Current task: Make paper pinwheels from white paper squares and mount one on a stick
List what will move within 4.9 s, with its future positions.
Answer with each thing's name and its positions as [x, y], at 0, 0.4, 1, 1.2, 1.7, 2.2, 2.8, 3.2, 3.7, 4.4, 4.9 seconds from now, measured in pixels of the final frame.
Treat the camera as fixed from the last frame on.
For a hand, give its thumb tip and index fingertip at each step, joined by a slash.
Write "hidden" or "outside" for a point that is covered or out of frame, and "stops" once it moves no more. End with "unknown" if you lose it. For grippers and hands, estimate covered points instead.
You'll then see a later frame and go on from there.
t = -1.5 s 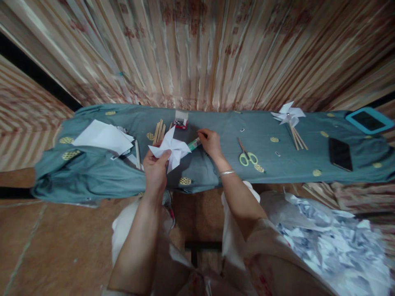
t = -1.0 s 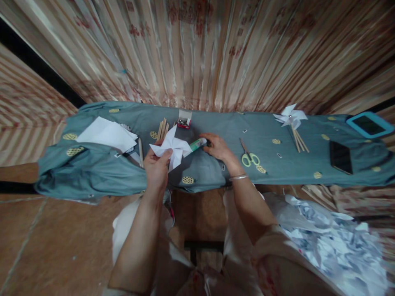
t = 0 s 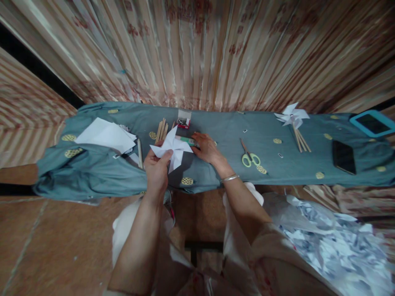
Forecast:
white paper pinwheel: [173, 148] [176, 147] [190, 146] [193, 146] [196, 146] [200, 146] stops
green and white glue stick: [187, 141] [175, 138] stops
left hand: [174, 151]/[165, 143] [178, 149]/[169, 142] [191, 148]/[182, 142] [194, 149]/[185, 141] [198, 148]/[189, 141] [201, 148]/[193, 142] [203, 149]/[195, 143] stops
right hand: [191, 147]/[190, 138] [206, 142]/[203, 138] [209, 154]/[206, 154] [210, 154]/[207, 156] [213, 162]/[208, 162] [221, 160]/[215, 161] [216, 161]/[213, 162] [216, 163]/[213, 166] [218, 163]/[215, 165] [217, 164]/[216, 167] [218, 164]/[217, 169]

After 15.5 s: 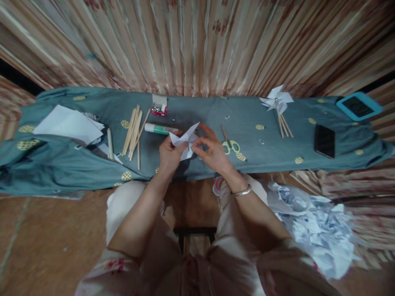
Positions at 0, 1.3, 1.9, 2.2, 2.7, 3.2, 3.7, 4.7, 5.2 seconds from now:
left hand: [188, 143]/[182, 134] [191, 145]/[186, 136] [191, 145]/[186, 136] [191, 145]/[186, 136] [189, 143]/[184, 136] [182, 140]/[177, 134] [181, 139]/[176, 134] [190, 144]/[185, 137] [190, 144]/[185, 137]

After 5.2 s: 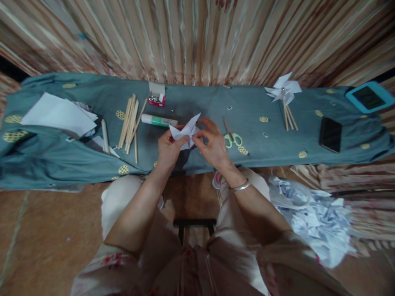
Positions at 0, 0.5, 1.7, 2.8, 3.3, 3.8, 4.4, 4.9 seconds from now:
white paper pinwheel: [187, 132] [187, 132] [185, 132] [184, 133] [185, 133] [184, 133] [180, 130] [169, 129]
left hand: [190, 136]/[185, 129] [191, 137]/[185, 129] [188, 136]/[183, 128] [186, 135]/[181, 128] [186, 135]/[181, 128] [188, 135]/[182, 128] [182, 133]/[177, 128] [171, 131]/[166, 128]
right hand: [193, 138]/[193, 141] [194, 137]/[193, 140] [191, 137]/[190, 139] [186, 135]/[193, 122] [186, 137]/[190, 126] [186, 136]/[191, 127] [193, 130]/[194, 126] [202, 142]/[198, 142]

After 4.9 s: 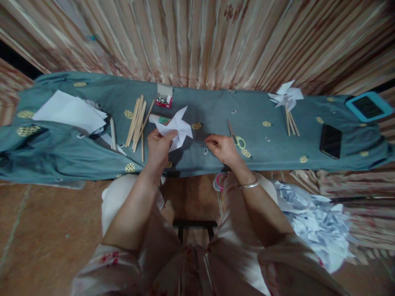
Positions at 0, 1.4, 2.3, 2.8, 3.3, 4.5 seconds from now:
white paper pinwheel: [177, 129] [189, 139] [209, 121] [208, 124] stops
left hand: [179, 131]/[173, 128] [195, 141]/[184, 134] [213, 125]/[204, 120] [216, 128]/[206, 122] stops
right hand: [207, 144]/[202, 143] [205, 141]/[199, 140] [219, 130]/[216, 130] [213, 130]/[213, 130] stops

